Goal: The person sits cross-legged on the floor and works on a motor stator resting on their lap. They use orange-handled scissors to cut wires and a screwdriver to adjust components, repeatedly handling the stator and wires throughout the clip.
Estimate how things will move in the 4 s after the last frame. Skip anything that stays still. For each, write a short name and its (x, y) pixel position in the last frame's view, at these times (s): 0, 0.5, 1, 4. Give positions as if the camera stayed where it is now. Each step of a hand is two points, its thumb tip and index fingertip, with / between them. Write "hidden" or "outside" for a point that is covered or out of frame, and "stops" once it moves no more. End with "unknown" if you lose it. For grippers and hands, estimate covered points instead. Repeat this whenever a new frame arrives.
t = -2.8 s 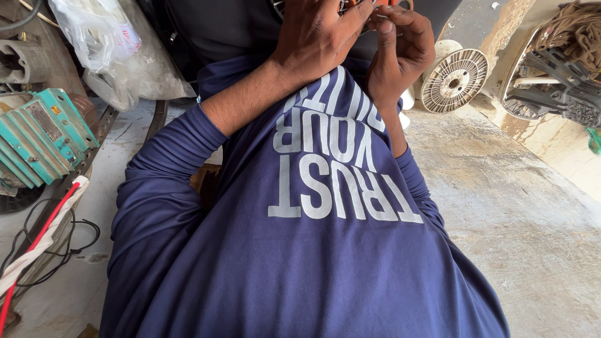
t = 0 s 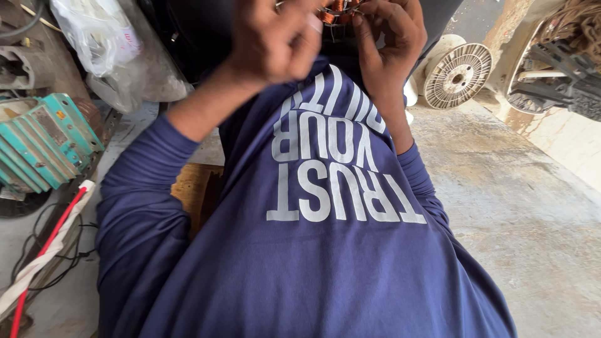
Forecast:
copper-wound motor stator: (338, 9) outside outside outside
small white insulation strip: hidden outside (310, 9) hidden
left hand: (320, 26)/(333, 9) (279, 8)/outside (301, 7)/(295, 10) unknown
right hand: (358, 15)/(365, 11) (380, 15)/(382, 17) (406, 46)/(424, 38) outside

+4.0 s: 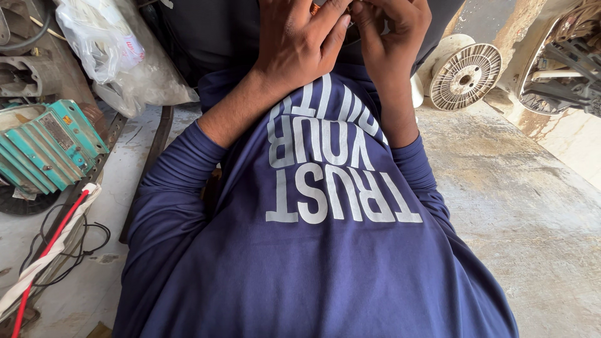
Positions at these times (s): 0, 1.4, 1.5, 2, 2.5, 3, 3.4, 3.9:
copper-wound motor stator: (336, 5) outside outside outside outside outside outside outside
right hand: outside (402, 7)/outside (391, 12)/outside (360, 12)/outside (351, 24)/(362, 11) (360, 23)/(369, 24) (361, 29)/(367, 31) (369, 8)/outside

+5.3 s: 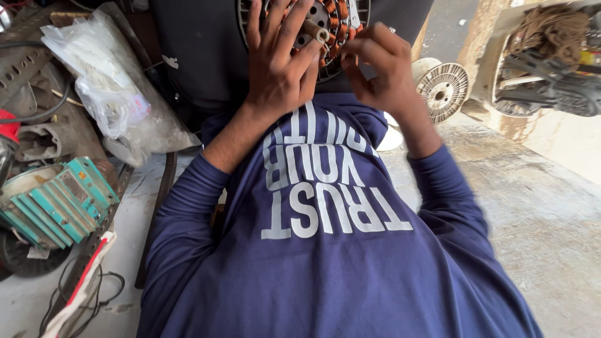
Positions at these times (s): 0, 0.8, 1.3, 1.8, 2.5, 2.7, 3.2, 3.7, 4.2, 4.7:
copper-wound motor stator: (315, 24) (301, 21) (302, 20) (305, 19) (307, 19) stops
left hand: (312, 52)/(316, 42) (316, 52)/(307, 61) (317, 50)/(307, 58) (322, 47)/(317, 52) (324, 50)/(316, 60) stops
right hand: (343, 54)/(339, 48) (324, 56)/(323, 57) (330, 59)/(325, 47) (333, 57)/(335, 55) (331, 64)/(333, 61) (342, 61)/(347, 51) (338, 63)/(341, 47) (346, 65)/(345, 54) (345, 57)/(342, 46) (340, 58)/(338, 60)

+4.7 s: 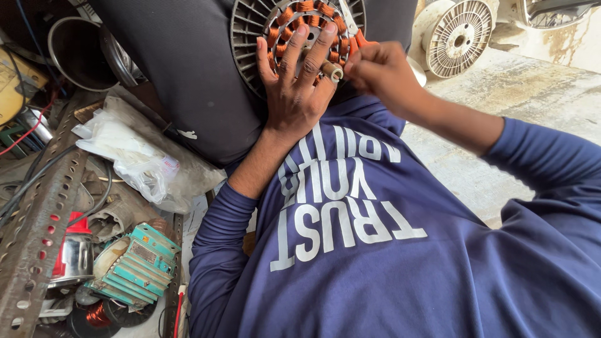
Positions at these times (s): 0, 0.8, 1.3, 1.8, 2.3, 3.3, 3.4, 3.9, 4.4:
right hand: (348, 68)/(348, 70) (348, 77)/(353, 67) (348, 76)/(352, 73) (346, 73)/(350, 75) (349, 64)/(348, 77) (352, 82)/(358, 76) (349, 73)/(352, 78) (355, 67)/(348, 74) (352, 73)/(349, 77)

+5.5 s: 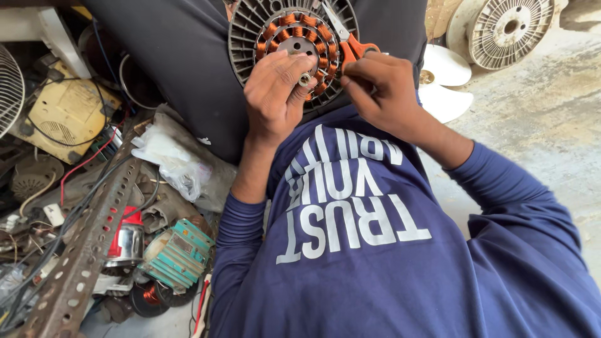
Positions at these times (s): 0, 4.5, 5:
copper-wound motor stator: (298, 53) (309, 69) (309, 69)
left hand: (317, 76)/(312, 57) (212, 113)/(210, 90) (216, 114)/(211, 92)

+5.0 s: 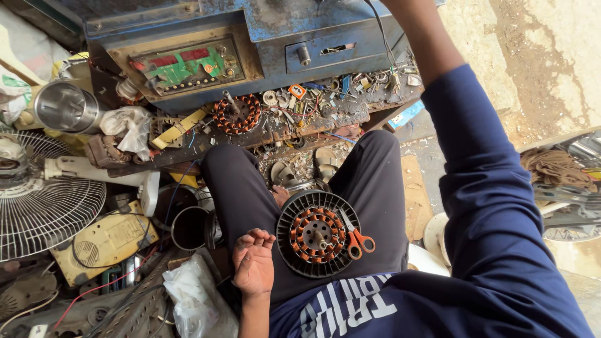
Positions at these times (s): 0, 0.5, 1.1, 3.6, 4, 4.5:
small blue hand tool: hidden (399, 0) (360, 122) hidden hidden hidden
left hand: (248, 253)/(250, 237) (248, 248)/(252, 233) (237, 241)/(244, 221) (291, 129)/(300, 136) (289, 129)/(297, 134) (299, 128)/(302, 130)

